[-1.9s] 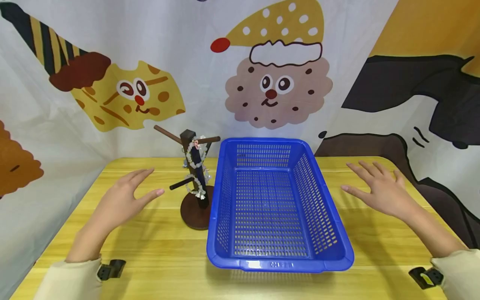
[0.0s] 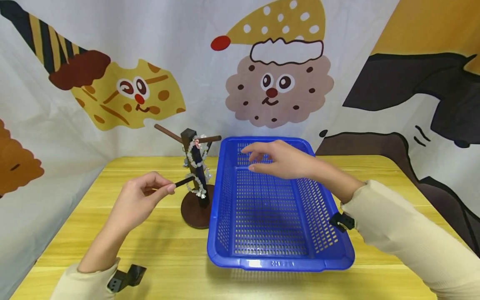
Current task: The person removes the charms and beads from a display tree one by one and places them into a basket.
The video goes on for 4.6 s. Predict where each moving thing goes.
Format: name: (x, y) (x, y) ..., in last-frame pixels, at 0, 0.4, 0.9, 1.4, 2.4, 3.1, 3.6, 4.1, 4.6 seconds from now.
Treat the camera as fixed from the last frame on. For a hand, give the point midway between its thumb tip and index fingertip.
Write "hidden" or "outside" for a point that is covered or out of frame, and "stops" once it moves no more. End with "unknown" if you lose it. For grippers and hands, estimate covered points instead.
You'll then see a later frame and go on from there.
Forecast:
clear bead bracelet with pink charm: (197, 152) (197, 152) (197, 152) (197, 152) (207, 148) (219, 148) (235, 155) (241, 168) (244, 178)
right hand: (246, 162) (225, 154) (207, 143) (206, 146) (220, 148) (233, 144) (245, 145) (249, 160) (250, 173)

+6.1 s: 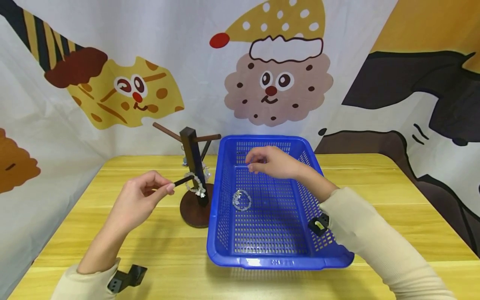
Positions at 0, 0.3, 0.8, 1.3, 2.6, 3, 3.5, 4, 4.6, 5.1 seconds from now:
blue charm keychain: (185, 162) (185, 162) (185, 162) (185, 162) hidden hidden hidden (200, 160) stops
left hand: (173, 188) (173, 188) (173, 188) (174, 187) (163, 176) (163, 177) (162, 175) (162, 165) (176, 155) (175, 156)
right hand: (249, 167) (245, 153) (225, 141) (222, 141) (203, 155) (220, 150) (223, 153) (225, 158) (224, 158) (224, 166)

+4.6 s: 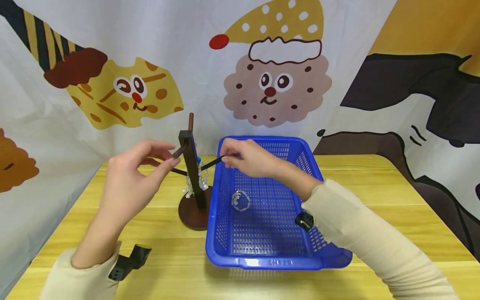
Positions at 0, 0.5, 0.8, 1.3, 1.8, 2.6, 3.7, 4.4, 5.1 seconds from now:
clear bead bracelet with white charms: (203, 179) (201, 180) (198, 181) (196, 182) (197, 182) (197, 182) (202, 185) (212, 189) (231, 182)
left hand: (175, 156) (174, 156) (155, 152) (145, 149) stops
right hand: (223, 159) (223, 166) (218, 175) (211, 179) (213, 174) (206, 175) (208, 177) (217, 182) (237, 175)

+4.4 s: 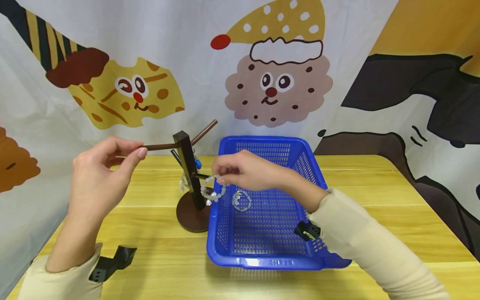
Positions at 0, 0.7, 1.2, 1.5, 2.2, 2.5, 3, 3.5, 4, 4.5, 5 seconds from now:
clear bead bracelet with white charms: (213, 189) (232, 182) (242, 185) (243, 192) (241, 204) stops
left hand: (144, 150) (145, 149) (144, 150) (145, 150) (144, 150) (145, 150) (144, 150) (144, 150) (145, 150) (143, 148) (138, 139)
right hand: (218, 182) (238, 175) (246, 180) (248, 186) (248, 183) (246, 174) (234, 156) (223, 134) (216, 126) (219, 127) (224, 132)

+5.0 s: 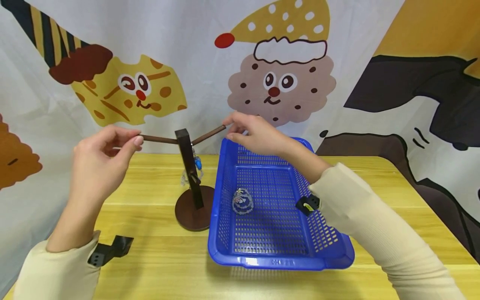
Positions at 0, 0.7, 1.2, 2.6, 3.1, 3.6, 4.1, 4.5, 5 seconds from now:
left hand: (141, 136) (182, 172) (200, 182) (167, 173) stops
right hand: (226, 131) (228, 131) (229, 131) (219, 165) (214, 168) (215, 168) (210, 169) (206, 170) (203, 171)

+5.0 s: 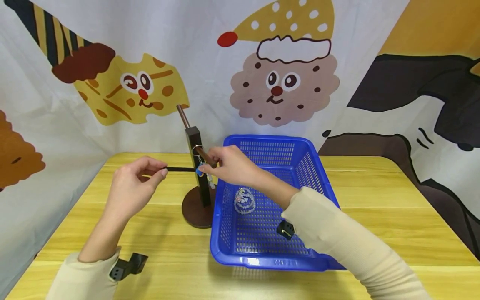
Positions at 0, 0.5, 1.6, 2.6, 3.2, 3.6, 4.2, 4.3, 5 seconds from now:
blue charm keychain: (200, 170) (203, 171) (217, 177) (232, 180) (248, 176) (252, 179) (252, 189) (251, 191) (247, 201)
right hand: (206, 170) (208, 171) (222, 178) (238, 181) (252, 176) (257, 177) (256, 188) (256, 189) (249, 175)

